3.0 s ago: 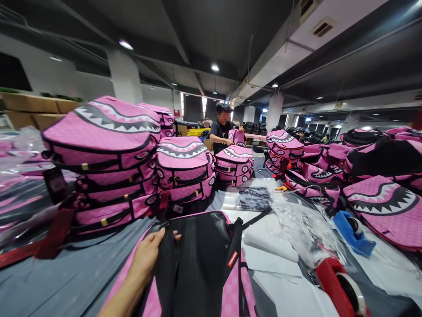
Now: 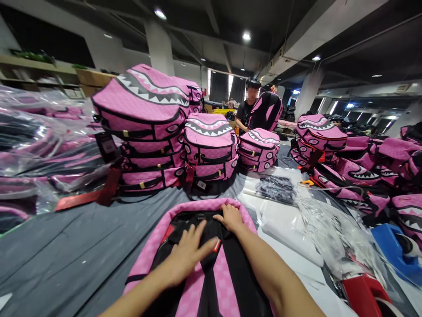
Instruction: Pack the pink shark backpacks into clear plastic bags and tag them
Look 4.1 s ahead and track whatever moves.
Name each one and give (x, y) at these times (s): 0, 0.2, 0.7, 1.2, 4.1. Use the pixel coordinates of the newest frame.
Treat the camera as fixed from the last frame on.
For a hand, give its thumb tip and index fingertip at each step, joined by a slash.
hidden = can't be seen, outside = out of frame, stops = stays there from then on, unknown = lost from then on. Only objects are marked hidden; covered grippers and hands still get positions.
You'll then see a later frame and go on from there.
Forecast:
pink shark backpack: (198, 269) (200, 271) (194, 293) (199, 295) (204, 245)
right hand: (214, 215)/(220, 210) (214, 215)/(219, 208) (202, 276)/(204, 247) (209, 277)/(199, 269) (233, 196)/(235, 196)

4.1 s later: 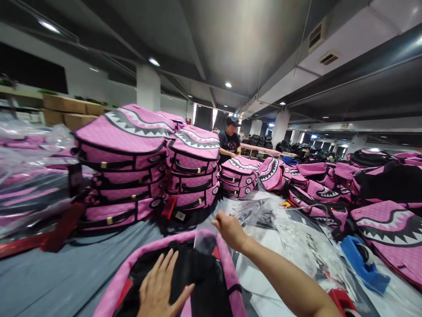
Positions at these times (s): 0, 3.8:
pink shark backpack: (177, 282) (159, 313)
clear plastic bag: (228, 225) outside
left hand: (185, 279)/(177, 249) outside
right hand: (211, 222)/(213, 221) outside

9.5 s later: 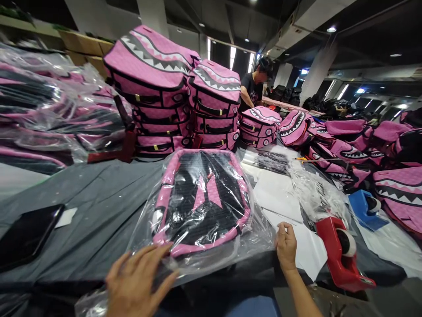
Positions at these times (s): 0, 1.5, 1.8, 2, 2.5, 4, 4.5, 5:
pink shark backpack: (203, 199) (203, 199) (203, 199) (205, 203) (206, 203) (246, 199) (246, 199) (219, 200)
strip of clear tape: hidden hidden hidden hidden hidden (362, 274) (372, 289) (251, 247)
right hand: (281, 225)/(279, 228) (279, 222)/(277, 226) (280, 221)/(277, 225) (280, 222)/(278, 226) (281, 223)/(276, 226) (368, 269)/(362, 277) (377, 285)/(379, 300) (254, 263)/(258, 259)

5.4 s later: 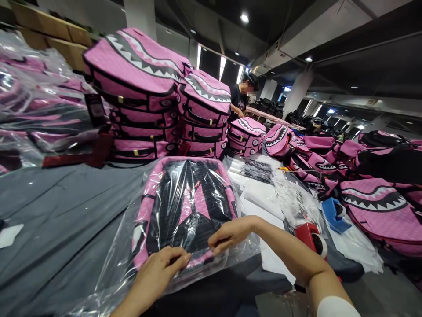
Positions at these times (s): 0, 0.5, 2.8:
clear plastic bag: (183, 225) (181, 223) (191, 220)
left hand: (190, 253)/(181, 271) (188, 254)/(182, 272) (140, 269)/(142, 269)
right hand: (208, 270)/(222, 254) (213, 241)/(216, 225) (268, 268)/(271, 284)

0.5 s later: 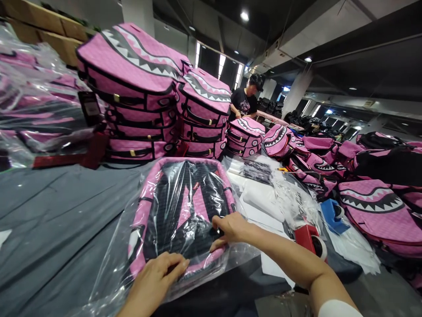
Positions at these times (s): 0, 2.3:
clear plastic bag: (181, 227) (191, 224)
left hand: (187, 259)/(181, 278) (137, 276)/(139, 275)
right hand: (213, 245)/(216, 228) (269, 274)/(271, 290)

